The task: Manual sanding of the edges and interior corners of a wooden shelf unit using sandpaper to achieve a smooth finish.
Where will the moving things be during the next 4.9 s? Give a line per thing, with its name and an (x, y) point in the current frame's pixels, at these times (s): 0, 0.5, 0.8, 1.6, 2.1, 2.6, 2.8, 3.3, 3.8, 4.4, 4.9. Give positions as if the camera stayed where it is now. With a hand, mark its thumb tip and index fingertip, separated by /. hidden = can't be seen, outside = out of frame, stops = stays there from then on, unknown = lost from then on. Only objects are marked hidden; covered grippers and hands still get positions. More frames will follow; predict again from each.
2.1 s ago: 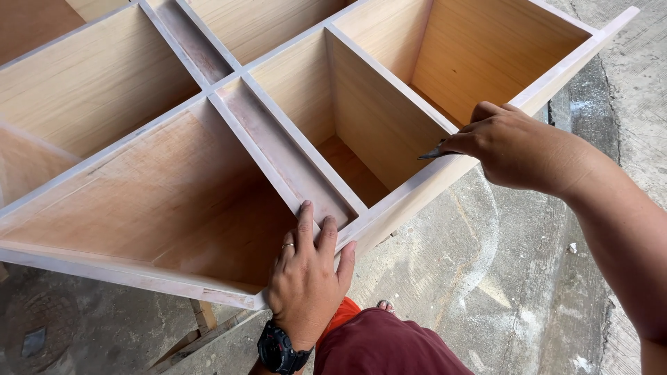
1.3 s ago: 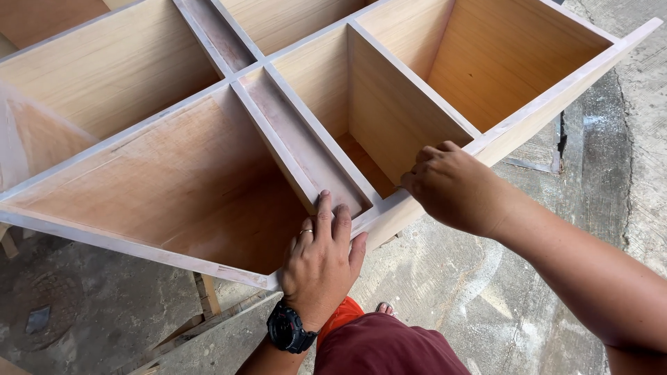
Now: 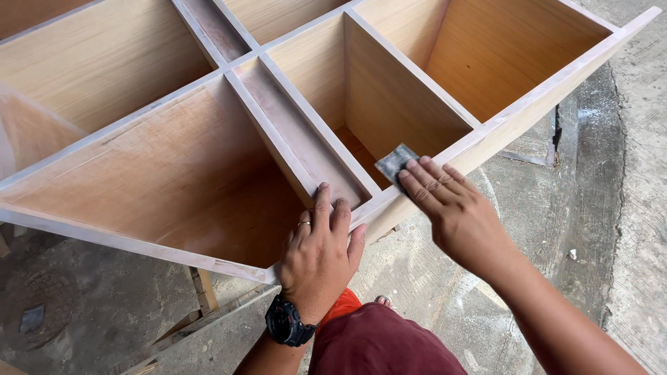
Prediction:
folded gray sandpaper: (399, 165) (435, 157) (404, 163) (484, 121) (454, 128) (493, 106) (461, 126) (529, 170) (545, 155) (549, 103) (552, 96)
left hand: (362, 224)/(341, 204) (359, 263)/(341, 213) (310, 257)/(297, 218) (310, 257)/(304, 231) (313, 252)/(305, 230) (313, 251)/(304, 232) (313, 252)/(304, 232) (310, 257)/(301, 225) (309, 264)/(303, 230) (309, 264)/(304, 229) (310, 265)/(305, 224)
right hand: (432, 204)/(400, 175) (460, 186)/(439, 165) (422, 212)/(391, 172) (495, 169)/(479, 123) (481, 170)/(448, 131) (501, 147)/(485, 107) (490, 171)/(458, 129) (550, 179)/(547, 162) (586, 171)/(565, 170) (568, 139)/(561, 129) (578, 130)/(568, 125)

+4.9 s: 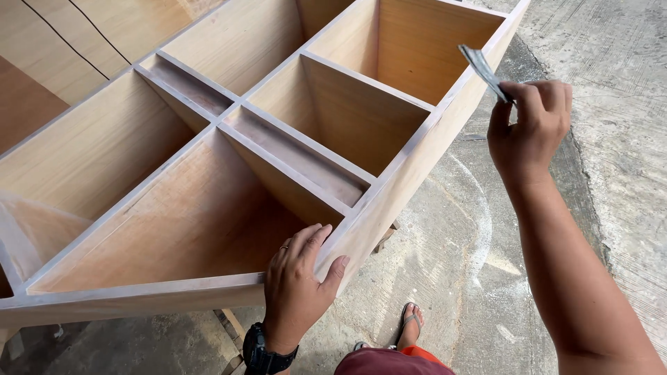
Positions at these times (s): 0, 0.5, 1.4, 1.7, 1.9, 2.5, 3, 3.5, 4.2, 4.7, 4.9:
folded gray sandpaper: (485, 73) (442, 159) (440, 178) (449, 159) (409, 159) (445, 88) (466, 67) (502, 25) (537, 5) (386, 79) (333, 114)
left hand: (343, 258)/(328, 226) (349, 233)/(353, 220) (391, 239)/(382, 219) (398, 232)/(387, 198) (412, 218)/(399, 188) (451, 148)/(417, 123) (443, 150)/(417, 124) (441, 150)/(413, 128) (451, 140)/(427, 117) (420, 176)/(402, 168) (360, 214)/(343, 207)
right hand: (512, 92)/(503, 90) (453, 176)/(450, 173) (456, 191)/(456, 188) (477, 165)/(473, 164) (441, 173)/(428, 168) (483, 111)/(447, 96) (494, 76)/(472, 66) (531, 42)/(505, 21) (554, 20)/(535, 5) (418, 81)/(390, 73) (371, 107)/(330, 107)

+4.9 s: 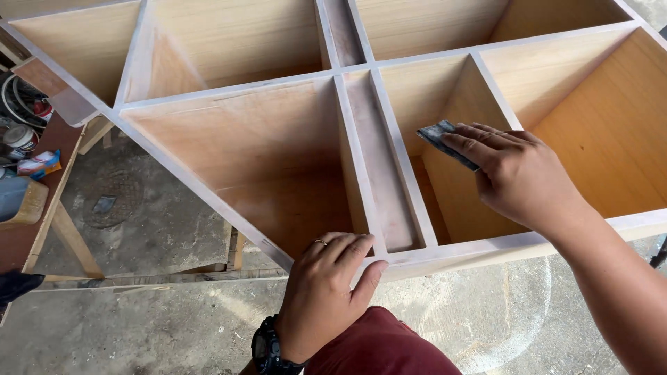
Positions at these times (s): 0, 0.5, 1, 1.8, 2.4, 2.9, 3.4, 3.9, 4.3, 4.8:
folded gray sandpaper: (444, 141) (381, 140) (377, 56) (342, 68) (336, 97) (334, 88) (341, 101) (336, 85) (333, 86) (336, 92)
left hand: (382, 262)/(373, 242) (332, 248)/(324, 233) (348, 245)/(334, 221) (404, 228)/(350, 186) (405, 229)/(351, 186) (391, 246)/(359, 202) (356, 243)/(338, 209) (359, 246)/(344, 218) stops
right hand: (491, 162)/(446, 133) (393, 159)/(374, 150) (406, 65)/(364, 48) (382, 76)/(339, 71) (373, 123)/(333, 99) (347, 104)/(336, 75) (360, 125)/(343, 94) (348, 101)/(330, 77) (346, 96)/(326, 77) (353, 111)/(331, 86)

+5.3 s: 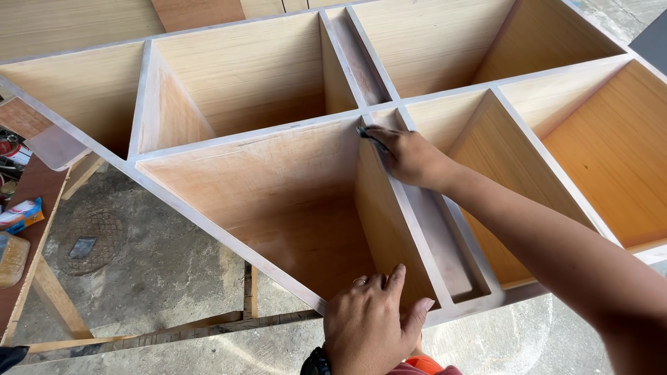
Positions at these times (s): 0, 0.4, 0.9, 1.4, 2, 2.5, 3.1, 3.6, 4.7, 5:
folded gray sandpaper: (371, 138) (370, 134) (361, 123) (363, 122) (372, 125) (364, 118) (364, 117) hidden (396, 71) (383, 74)
left hand: (429, 301)/(399, 268) (425, 300)/(396, 268) (426, 303)/(398, 268) (427, 303)/(397, 267) (427, 303)/(397, 269) (428, 303)/(396, 269) (427, 303)/(396, 269) (426, 302)/(393, 270) (424, 298)/(391, 261) (423, 298)/(386, 263)
right hand: (390, 149)/(362, 131) (380, 143)/(360, 126) (373, 129)/(357, 122) (382, 140)/(365, 121) (388, 158)/(380, 148) (385, 145)/(367, 116) (380, 135)/(364, 114) (385, 140)/(367, 119) (401, 77)/(395, 73) (384, 79)/(385, 90)

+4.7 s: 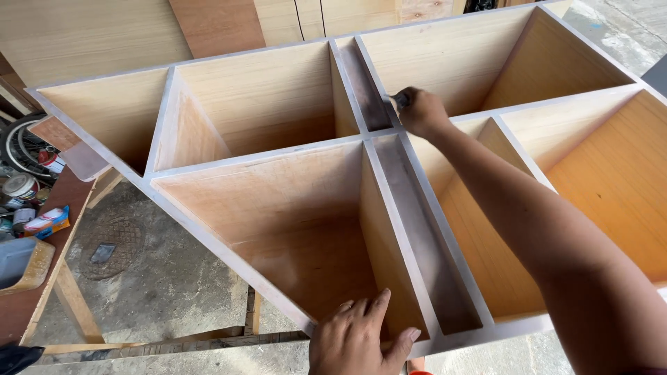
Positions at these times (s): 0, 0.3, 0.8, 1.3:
folded gray sandpaper: (399, 100) (386, 103) (380, 99) (380, 106)
left hand: (415, 330)/(385, 289) (416, 330)/(381, 290) (415, 328)/(379, 289) (371, 320)/(374, 294)
right hand: (404, 106)/(399, 101) (387, 108)/(389, 117) (386, 111)/(382, 114) (388, 119)/(383, 124)

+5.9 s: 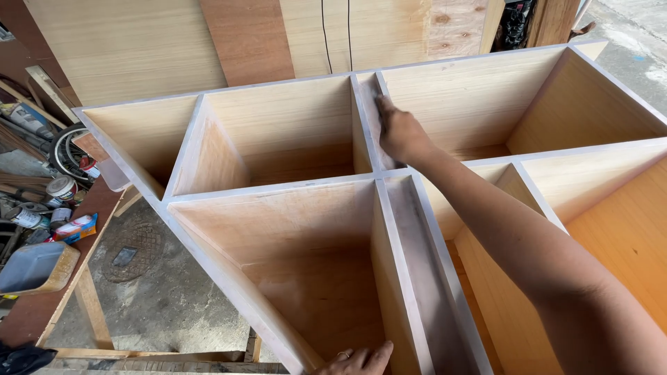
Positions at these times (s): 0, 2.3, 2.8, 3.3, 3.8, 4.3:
folded gray sandpaper: (378, 98) (360, 107) (356, 102) (367, 146) (378, 156) (374, 142)
right hand: (391, 127)/(379, 95) (375, 125)/(362, 114) (370, 119)/(359, 108) (386, 155)/(361, 141) (400, 171)/(371, 156) (388, 162)/(372, 148)

